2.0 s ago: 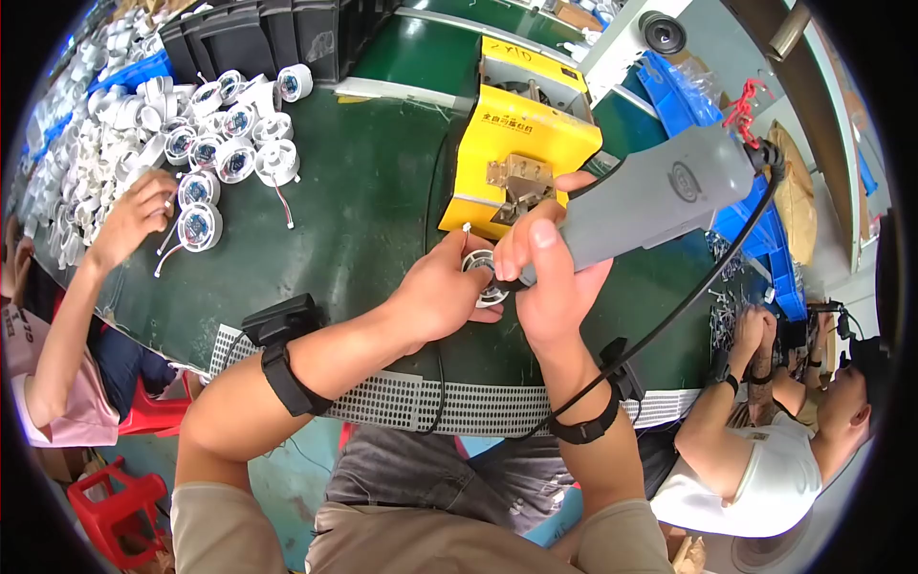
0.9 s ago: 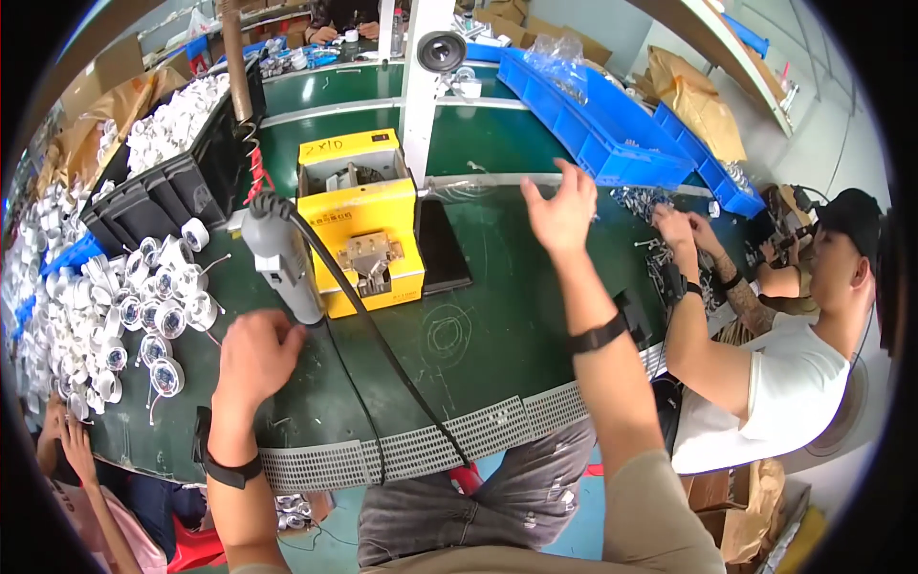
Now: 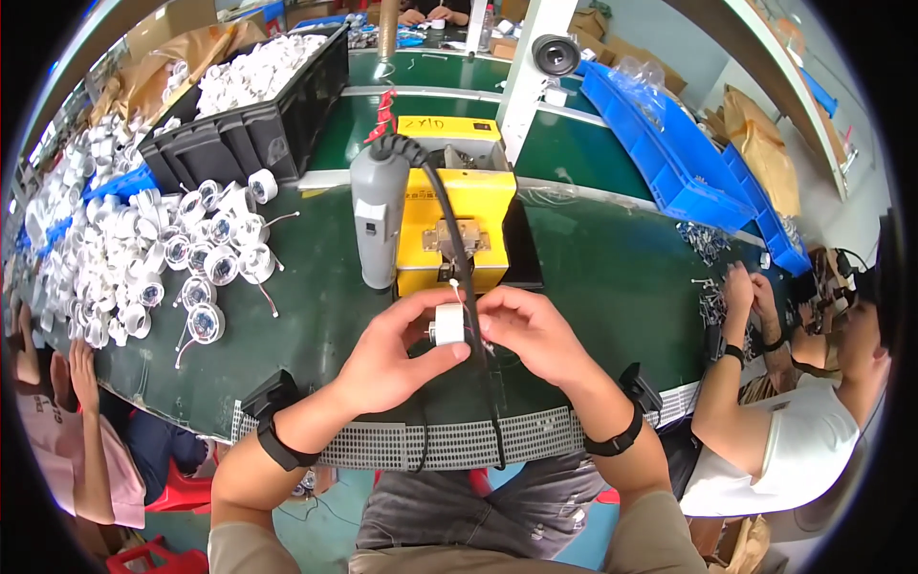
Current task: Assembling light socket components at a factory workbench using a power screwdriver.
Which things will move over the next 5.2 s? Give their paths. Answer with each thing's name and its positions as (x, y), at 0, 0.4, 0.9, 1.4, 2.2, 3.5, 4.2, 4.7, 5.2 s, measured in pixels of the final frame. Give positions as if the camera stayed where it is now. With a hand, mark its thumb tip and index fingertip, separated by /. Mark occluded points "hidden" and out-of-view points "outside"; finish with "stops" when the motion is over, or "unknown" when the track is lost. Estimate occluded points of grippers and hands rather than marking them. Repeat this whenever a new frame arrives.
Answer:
grey electric screwdriver: (379, 212) (379, 212) (379, 212) (379, 212) (379, 212) (551, 153) (546, 227) stops
left hand: (460, 354)/(463, 296) (426, 297)/(463, 299) (437, 297)/(466, 294) (438, 308)/(459, 277) (464, 324)/(471, 298) (453, 321)/(458, 309) (447, 316)/(455, 309) stops
right hand: (479, 320)/(469, 312) (481, 346)/(485, 348) (465, 335)/(475, 320) (490, 320)/(479, 310) (480, 302)/(480, 280) (508, 164)/(527, 136) (499, 247)/(513, 200) (486, 255)/(497, 211) (494, 254)/(504, 206)

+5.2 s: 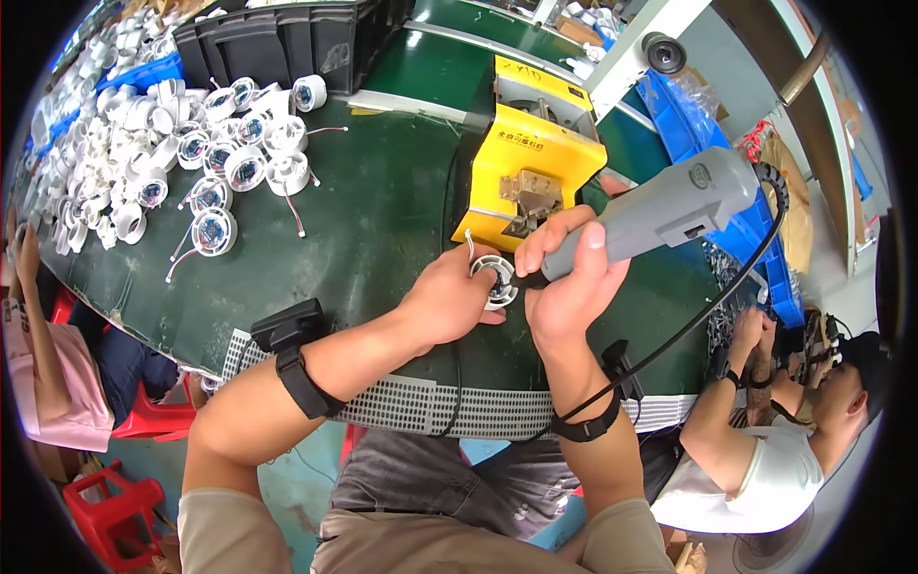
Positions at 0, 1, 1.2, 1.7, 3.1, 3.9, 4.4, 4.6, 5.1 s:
grey electric screwdriver: (654, 212) (676, 153) (673, 153) (676, 152) (646, 204) (492, 134) stops
white round wired socket housing: (493, 283) (496, 283) (495, 284) (496, 283) (493, 277) (309, 142) (335, 143) stops
white round wired socket housing: hidden (667, 259) (667, 259) (667, 259) (667, 259) (665, 255) (552, 321) (535, 334) (518, 308)
left hand: (495, 269)/(498, 265) (494, 272)/(499, 266) (494, 272)/(499, 267) (496, 272)/(500, 267) (491, 266)/(498, 262) (309, 153)/(277, 115) (533, 302)/(545, 290) (524, 288)/(548, 300) (512, 250)/(539, 287)
right hand: (596, 219)/(602, 175) (627, 145)/(633, 117) (624, 143)/(623, 118) (623, 138)/(623, 116) (587, 208)/(587, 173) (645, 237)/(670, 228) (526, 335)/(555, 315) (571, 346)/(584, 305) (556, 298)/(550, 298)

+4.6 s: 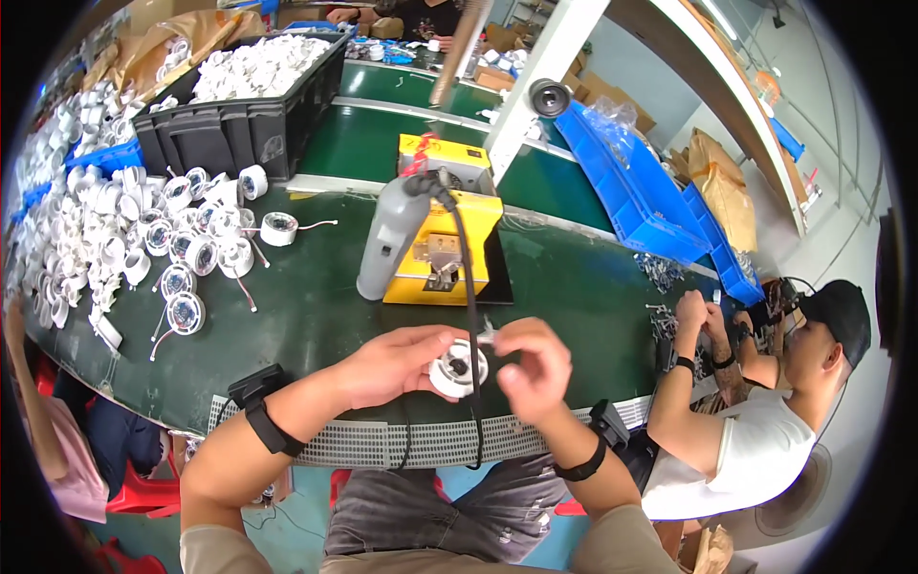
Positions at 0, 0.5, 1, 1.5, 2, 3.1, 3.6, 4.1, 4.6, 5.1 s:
grey electric screwdriver: (393, 235) (393, 235) (393, 235) (393, 235) (393, 235) (420, 191) (565, 184) (560, 218) (535, 243) (464, 263)
white round wired socket housing: (458, 369) (439, 350) (441, 351) (433, 326) (436, 315) (420, 351) (420, 333) (415, 328) (413, 328) (358, 312)
left hand: (447, 333)/(474, 339) (430, 303)/(463, 329) (435, 310)/(465, 318) (417, 291)/(447, 295) (430, 308)/(444, 266) (429, 329)/(433, 318) (429, 328)/(433, 319) (423, 321)/(426, 313) (420, 321)/(425, 318) (343, 306)/(345, 289)
right hand: (495, 374)/(502, 338) (477, 336)/(473, 337) (452, 339)/(459, 329) (488, 327)/(490, 315) (468, 318)/(464, 307) (364, 259)/(393, 207) (497, 188)/(515, 168) (491, 225)/(505, 200) (457, 261)/(475, 231) (491, 280)/(484, 238)

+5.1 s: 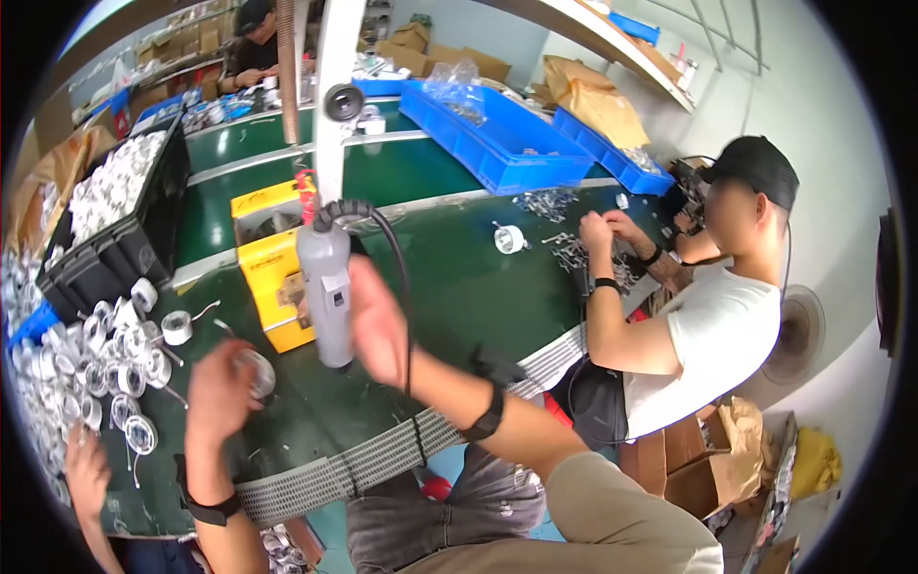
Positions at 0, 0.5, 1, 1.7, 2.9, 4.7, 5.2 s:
grey electric screwdriver: (328, 290) (248, 276) (248, 276) (248, 276) (248, 276) (363, 191) (359, 233)
white round wired socket housing: (254, 375) (158, 348) stops
white round wired socket housing: (508, 240) (465, 256) (331, 403) (323, 378) (325, 359) (322, 367) (320, 366)
left hand: (254, 371)/(251, 354) (306, 393)/(298, 399) (328, 364)/(349, 355) (308, 342)/(343, 348) (313, 347)/(327, 315) (325, 360)/(328, 350) (323, 358)/(326, 350)
right hand: (340, 301)/(325, 264) (459, 260)/(472, 238) (357, 339)/(348, 326) (344, 376)/(344, 371) (348, 367)/(349, 346) (313, 216)/(330, 191) (314, 259)/(325, 229)

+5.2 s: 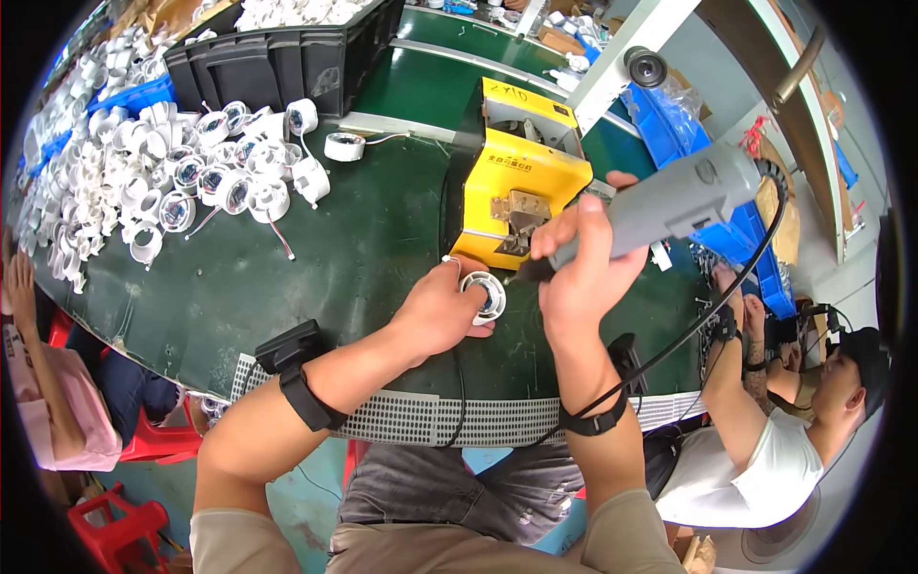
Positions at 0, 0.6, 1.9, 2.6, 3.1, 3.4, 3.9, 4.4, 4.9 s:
grey electric screwdriver: (660, 207) (629, 222) (497, 159) stops
white round wired socket housing: (482, 296) (483, 296) (327, 163) stops
white round wired socket housing: (660, 255) (660, 255) (525, 331) (498, 301) (501, 304) (501, 297) (515, 290) (526, 306) (489, 324)
left hand: (483, 288)/(485, 281) (484, 285)/(486, 281) (514, 289)/(536, 288) (477, 245)/(511, 278) (489, 257)/(514, 274) (494, 259)/(517, 267) (509, 272)/(526, 251) (516, 292)/(536, 261) (498, 295)/(503, 285)
right hand: (586, 195)/(600, 173) (552, 226)/(567, 201) (523, 345)/(564, 309) (543, 300)/(532, 279) (512, 311)/(513, 325) (534, 301)/(544, 289) (526, 303)/(528, 292) (522, 301)/(542, 291) (452, 222)/(494, 165)

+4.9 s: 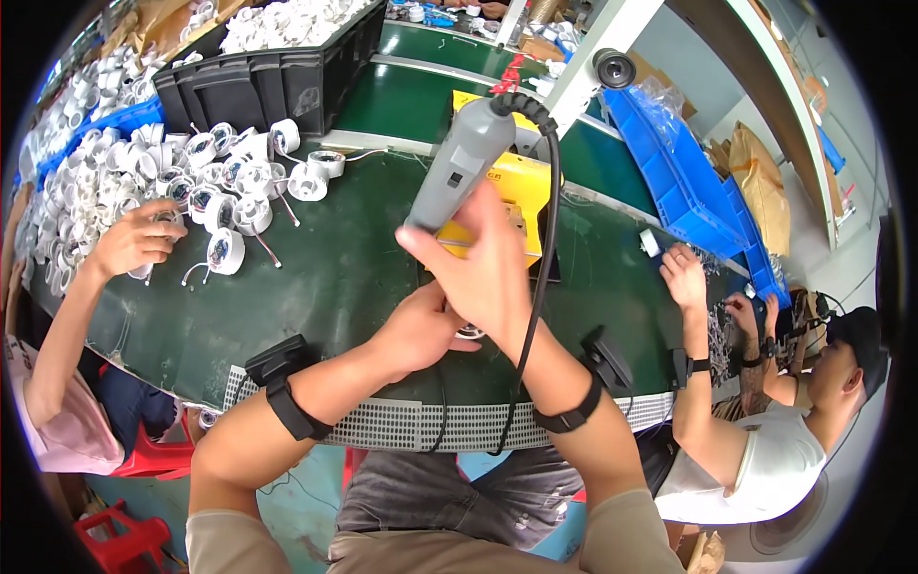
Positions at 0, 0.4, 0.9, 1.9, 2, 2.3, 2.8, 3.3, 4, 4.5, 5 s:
grey electric screwdriver: (462, 166) (625, 163) (611, 155) (574, 220) (573, 223) (452, 165) stops
white round wired socket housing: (469, 329) (471, 304) (467, 299) (465, 299) (462, 300) (270, 184) (291, 214) stops
white round wired socket housing: (650, 243) (650, 243) (650, 243) (650, 243) (650, 243) (650, 243) (555, 306) (484, 315) (484, 316) (484, 287) (504, 319)
left hand: (477, 301)/(483, 290) (471, 295)/(474, 281) (468, 290)/(472, 280) (465, 286)/(474, 280) (464, 288)/(473, 280) (285, 191)/(247, 153) (494, 323)/(497, 286) (471, 278)/(499, 287) (467, 271)/(495, 294) (462, 268)/(482, 258) (491, 306)/(520, 272)
right hand: (426, 230)/(465, 173) (585, 150)/(594, 137) (562, 152)/(569, 142) (516, 235)/(520, 205) (513, 240)/(517, 207) (597, 225)/(618, 216) (531, 326)/(559, 313) (520, 301)/(508, 305) (498, 328)/(500, 333) (524, 306)/(531, 291) (502, 327)/(518, 316)

